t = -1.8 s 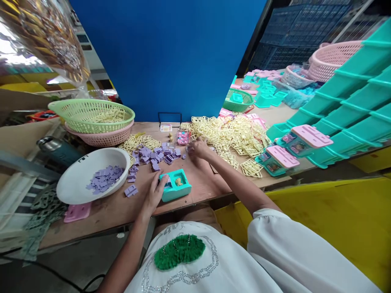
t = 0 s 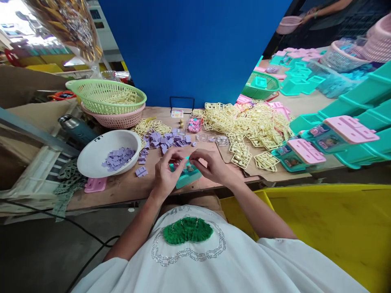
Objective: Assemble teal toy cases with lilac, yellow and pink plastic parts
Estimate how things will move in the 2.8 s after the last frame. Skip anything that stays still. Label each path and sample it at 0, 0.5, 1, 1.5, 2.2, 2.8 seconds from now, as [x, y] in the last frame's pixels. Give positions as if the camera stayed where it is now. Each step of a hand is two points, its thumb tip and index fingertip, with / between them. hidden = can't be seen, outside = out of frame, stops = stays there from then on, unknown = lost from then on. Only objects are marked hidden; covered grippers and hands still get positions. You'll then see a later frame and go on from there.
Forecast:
clear plastic window piece: [188, 160] [199, 166] [201, 164] [199, 162] [198, 164] [197, 165]
left hand: [188, 158]/[183, 154] [199, 164]/[193, 162] [192, 175]/[193, 166] [192, 175]/[197, 163] [192, 174]/[197, 161] [192, 174]/[194, 158]
right hand: [188, 158]/[189, 161] [194, 161]/[198, 159] [194, 153]/[201, 159] [193, 154]/[198, 160] stops

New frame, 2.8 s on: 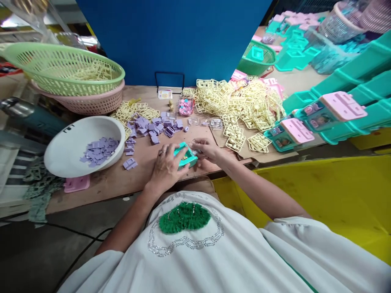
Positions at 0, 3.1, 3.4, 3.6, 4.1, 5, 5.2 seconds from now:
teal toy case: [186, 156] [178, 156] stops
yellow rectangular parts frame: hidden hidden [216, 100] [198, 113] [172, 143] [152, 135] [141, 130]
yellow plastic parts frame: hidden hidden hidden [202, 111] [178, 136] [173, 126] [181, 109]
right hand: [186, 144]/[194, 148] [214, 91]/[214, 96] [219, 85]/[219, 96] [205, 103]/[203, 109] [191, 133]/[187, 131] [178, 130]/[177, 131] [192, 117]/[191, 122]

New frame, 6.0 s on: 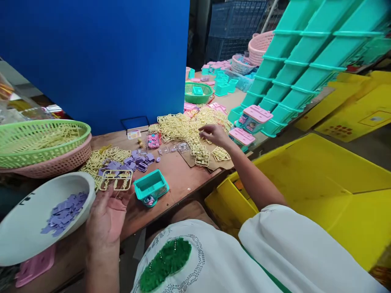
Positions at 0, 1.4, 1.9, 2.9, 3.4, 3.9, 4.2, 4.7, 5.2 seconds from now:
yellow rectangular parts frame: [116, 180] [140, 175] [113, 187] [109, 193] [106, 196] [116, 189] [123, 190] [123, 187] [154, 172]
yellow frame with round parts: [200, 152] [151, 161] [109, 187] [106, 193] [104, 197] [115, 189] [122, 189] [122, 187] [153, 172]
small yellow parts frame: hidden hidden hidden [112, 151] [114, 144] [124, 166] [120, 181] [114, 182] [131, 179]
left hand: [115, 180]/[115, 175] [133, 179]/[135, 174] [102, 190]/[105, 181] unknown
right hand: [198, 133]/[196, 132] [155, 156]/[162, 157] [104, 161]/[112, 163] [114, 149]/[117, 149] [104, 138]/[116, 140] [124, 166]/[130, 159] [113, 187]/[125, 178] [109, 194]/[127, 184] [152, 173]/[158, 171]

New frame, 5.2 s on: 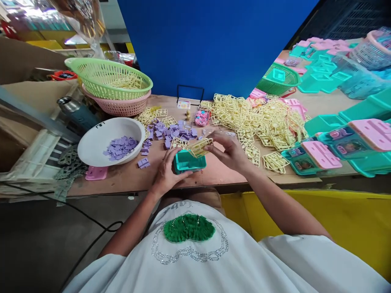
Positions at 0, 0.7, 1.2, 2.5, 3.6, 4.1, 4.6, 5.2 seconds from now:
yellow rectangular parts frame: [199, 147] [188, 158] [187, 159] [187, 159] [187, 159] [188, 156] [187, 158] [186, 161]
yellow frame with round parts: [200, 146] [188, 158] [187, 159] [187, 159] [187, 159] [188, 156] [187, 158] [186, 161]
small pale sticker sheet: [184, 104] [184, 104] [184, 104] [184, 94] [176, 129] [203, 141] [208, 147] [191, 147]
left hand: [191, 170]/[181, 148] [188, 167]/[179, 147] [177, 171]/[166, 152] [172, 161]/[168, 152] [171, 135]/[167, 136] [180, 156]/[184, 148] [182, 162]/[184, 163] [183, 162]/[182, 158]
right hand: [203, 147]/[207, 148] [186, 149]/[188, 147] [180, 107]/[183, 103] [180, 86]/[190, 96] [180, 128]/[183, 127] [208, 138]/[209, 141] [214, 145]/[214, 149] [194, 144]/[194, 148]

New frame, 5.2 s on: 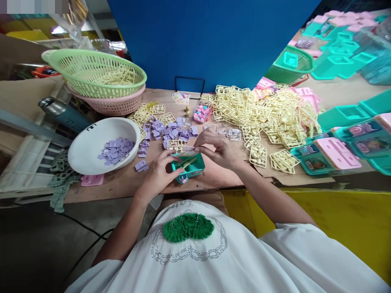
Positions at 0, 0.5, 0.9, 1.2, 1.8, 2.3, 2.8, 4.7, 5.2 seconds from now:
small pale sticker sheet: [190, 151] [185, 156] [184, 157] [184, 155] [184, 152] [183, 152] [184, 154] hidden hidden
left hand: [182, 167]/[181, 162] [183, 169]/[177, 154] [184, 172]/[176, 144] [184, 171]/[177, 146] [186, 169]/[181, 160] [186, 169]/[178, 158] [187, 170]/[176, 155] [172, 171]/[164, 161] [171, 171]/[164, 163]
right hand: [193, 149]/[194, 153] [190, 153]/[190, 157] [189, 155]/[188, 159] [191, 154]/[189, 157] [192, 153]/[191, 155] [192, 153]/[191, 156] [189, 154]/[191, 159] [261, 99]/[266, 94] [260, 99]/[266, 95]

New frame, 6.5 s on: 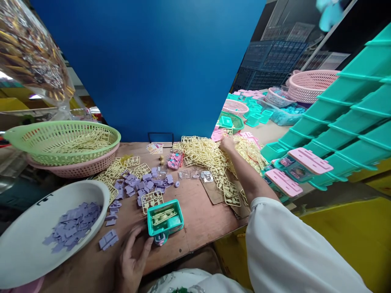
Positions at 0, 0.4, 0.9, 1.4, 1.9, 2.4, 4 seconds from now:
pink and yellow card: [218, 135] [219, 137] [220, 141] [164, 211] [164, 210] [162, 212] hidden
left hand: [149, 238]/[143, 228] [148, 237]/[144, 228] [148, 237]/[146, 228] [159, 222]/[158, 206] [156, 216]/[160, 204] [154, 215]/[156, 207] unknown

